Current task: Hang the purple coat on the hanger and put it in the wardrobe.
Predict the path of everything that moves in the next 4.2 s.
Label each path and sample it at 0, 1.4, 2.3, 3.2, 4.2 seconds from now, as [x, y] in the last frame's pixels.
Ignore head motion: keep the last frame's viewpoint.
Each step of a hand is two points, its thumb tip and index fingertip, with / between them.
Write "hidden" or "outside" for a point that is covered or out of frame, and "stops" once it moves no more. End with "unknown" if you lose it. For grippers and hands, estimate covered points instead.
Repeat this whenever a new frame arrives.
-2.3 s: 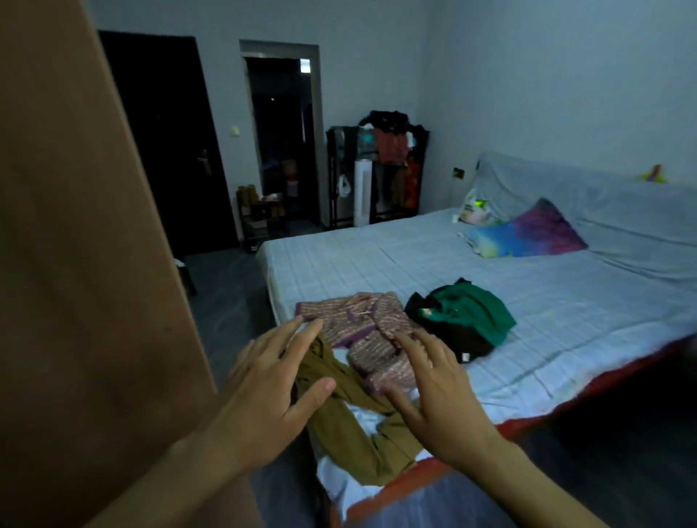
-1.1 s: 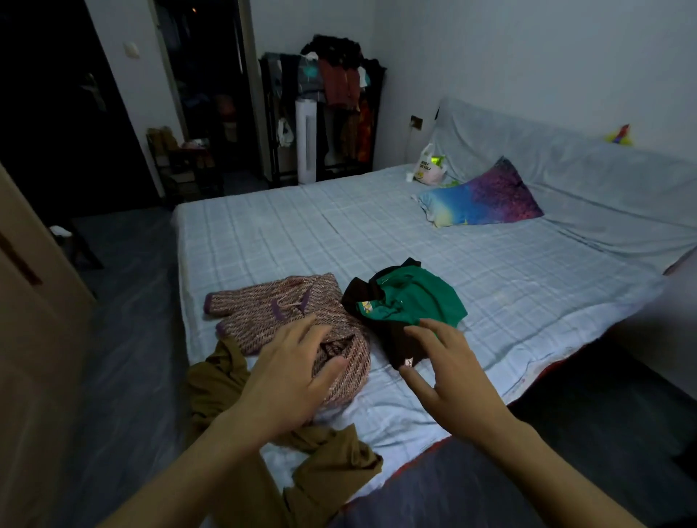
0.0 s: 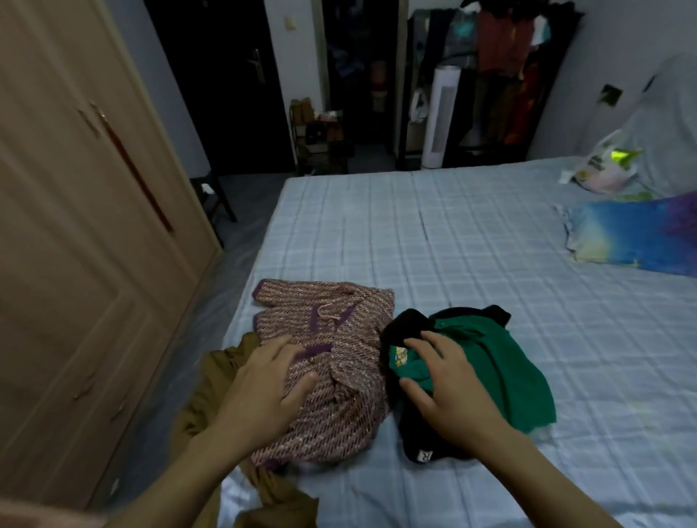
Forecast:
purple tweed coat on a pink hanger: [330, 370] [330, 370] [333, 345] [319, 272] [410, 181]
left hand: [317, 369]/[308, 348] [345, 319]/[337, 317] [346, 334]/[340, 327] [302, 239]/[306, 225] [272, 48]/[277, 18]
right hand: [401, 378]/[407, 337] [371, 302]/[366, 296] [373, 302]/[366, 300] [375, 220]/[371, 215] [484, 37]/[487, 22]

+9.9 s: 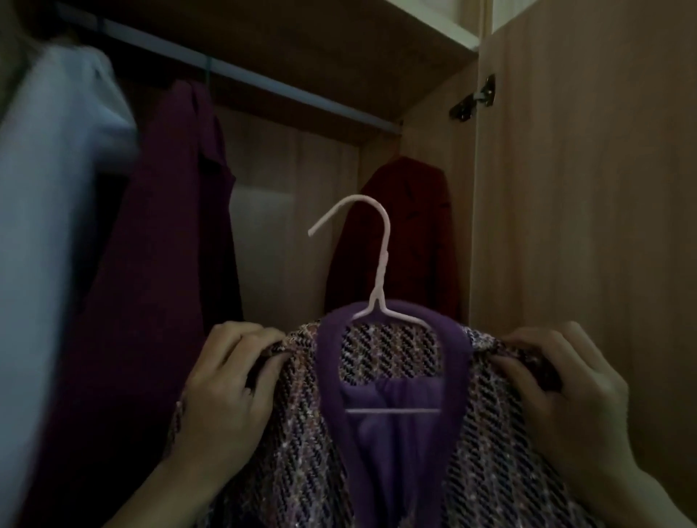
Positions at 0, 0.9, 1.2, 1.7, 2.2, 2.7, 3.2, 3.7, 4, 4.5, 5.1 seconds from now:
purple tweed coat on a pink hanger: [387, 441] [374, 271] [361, 250] [375, 201] [380, 197] [383, 215] [378, 224] [385, 281] stops
left hand: [278, 349]/[279, 335] [315, 205]/[315, 201] [313, 192]/[316, 186] [337, 161]/[339, 157] [351, 158]/[355, 157] [348, 164]/[350, 164] [351, 176]/[351, 175] [378, 197]/[374, 183] [375, 216]/[368, 200] [382, 285]/[371, 261] [364, 289]/[364, 275]
right hand: [500, 355]/[505, 341] [436, 213]/[434, 203] [417, 191]/[417, 186] [415, 147]/[418, 146] [420, 138]/[419, 138] [416, 140]/[415, 146] [408, 151]/[409, 151] [396, 203]/[403, 168] [391, 207]/[402, 173] [398, 298]/[410, 269] [392, 298]/[402, 277]

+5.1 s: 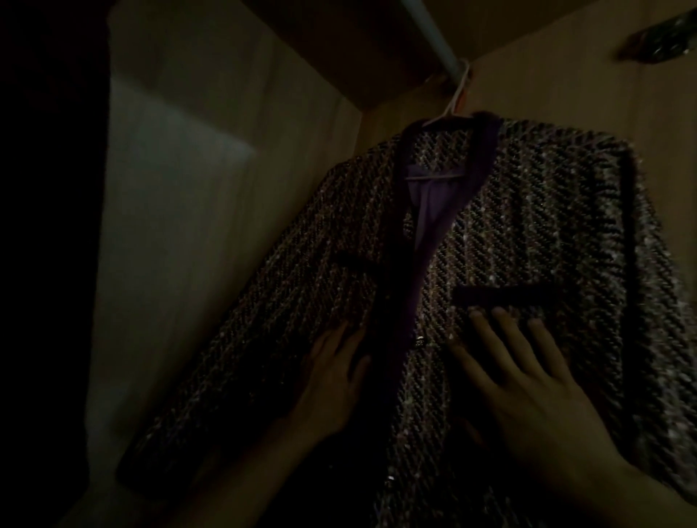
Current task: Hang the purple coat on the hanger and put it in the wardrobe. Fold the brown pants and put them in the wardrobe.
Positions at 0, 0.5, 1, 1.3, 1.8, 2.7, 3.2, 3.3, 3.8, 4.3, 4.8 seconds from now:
left hand: [364, 356]/[362, 325] [425, 475]/[424, 401] outside/[435, 445] outside unknown
right hand: [461, 407]/[467, 352] [498, 526]/[498, 455] outside outside unknown

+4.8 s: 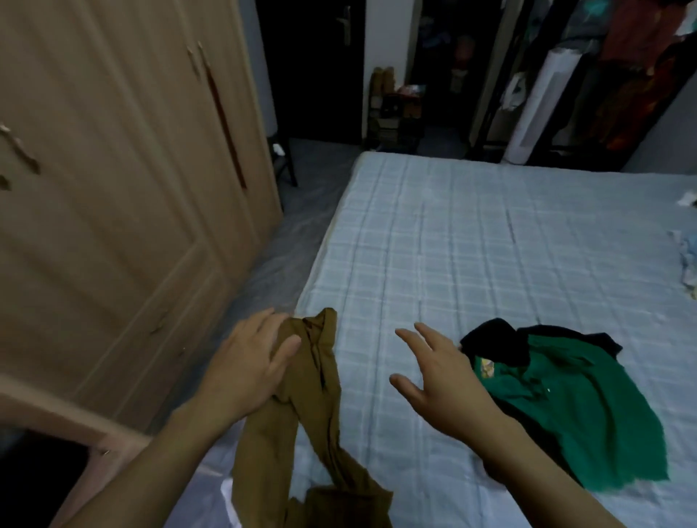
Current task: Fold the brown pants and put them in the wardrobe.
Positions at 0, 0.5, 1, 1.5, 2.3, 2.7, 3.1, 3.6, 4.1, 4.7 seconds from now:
brown pants: [300, 425] [300, 425] [300, 425] [300, 425] [312, 410] [312, 402] [321, 386] [355, 357] [458, 322] [515, 322]
left hand: [295, 338]/[284, 315] [286, 332]/[269, 312] [270, 319]/[263, 309] [288, 318]/[284, 312] [296, 319]/[299, 325] [296, 313]/[298, 318] [309, 313]/[304, 296] [350, 293]/[352, 279] [432, 295]/[432, 280] [464, 281]/[471, 277]
right hand: [391, 373]/[399, 324] [358, 343]/[359, 307] [329, 323]/[330, 300] [329, 319]/[331, 306] [331, 318]/[330, 313] [327, 311]/[325, 304] [332, 287]/[328, 282] [385, 252]/[380, 244] [530, 191]/[531, 185] [635, 204]/[640, 198]

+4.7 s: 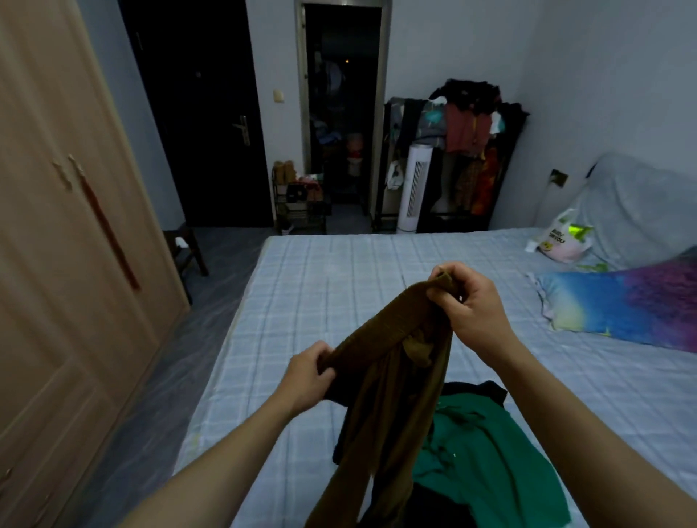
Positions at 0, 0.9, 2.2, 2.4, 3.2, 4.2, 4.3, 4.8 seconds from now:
brown pants: [387, 403] [271, 311] [255, 355] [244, 363] [247, 339] [265, 374] [264, 374] [249, 372]
left hand: [330, 372]/[334, 368] [166, 202]/[175, 170] [143, 259]/[141, 238] [132, 244]/[125, 228] [123, 227]/[135, 229] [257, 277]/[274, 251] [245, 264]/[251, 246] [226, 298]/[228, 266]
right hand: [429, 290]/[428, 285] [402, 185]/[392, 156] [388, 233]/[390, 228] [361, 254]/[382, 255] [384, 231]/[383, 224] [261, 265]/[266, 256] [273, 271]/[273, 260] [285, 252]/[284, 238]

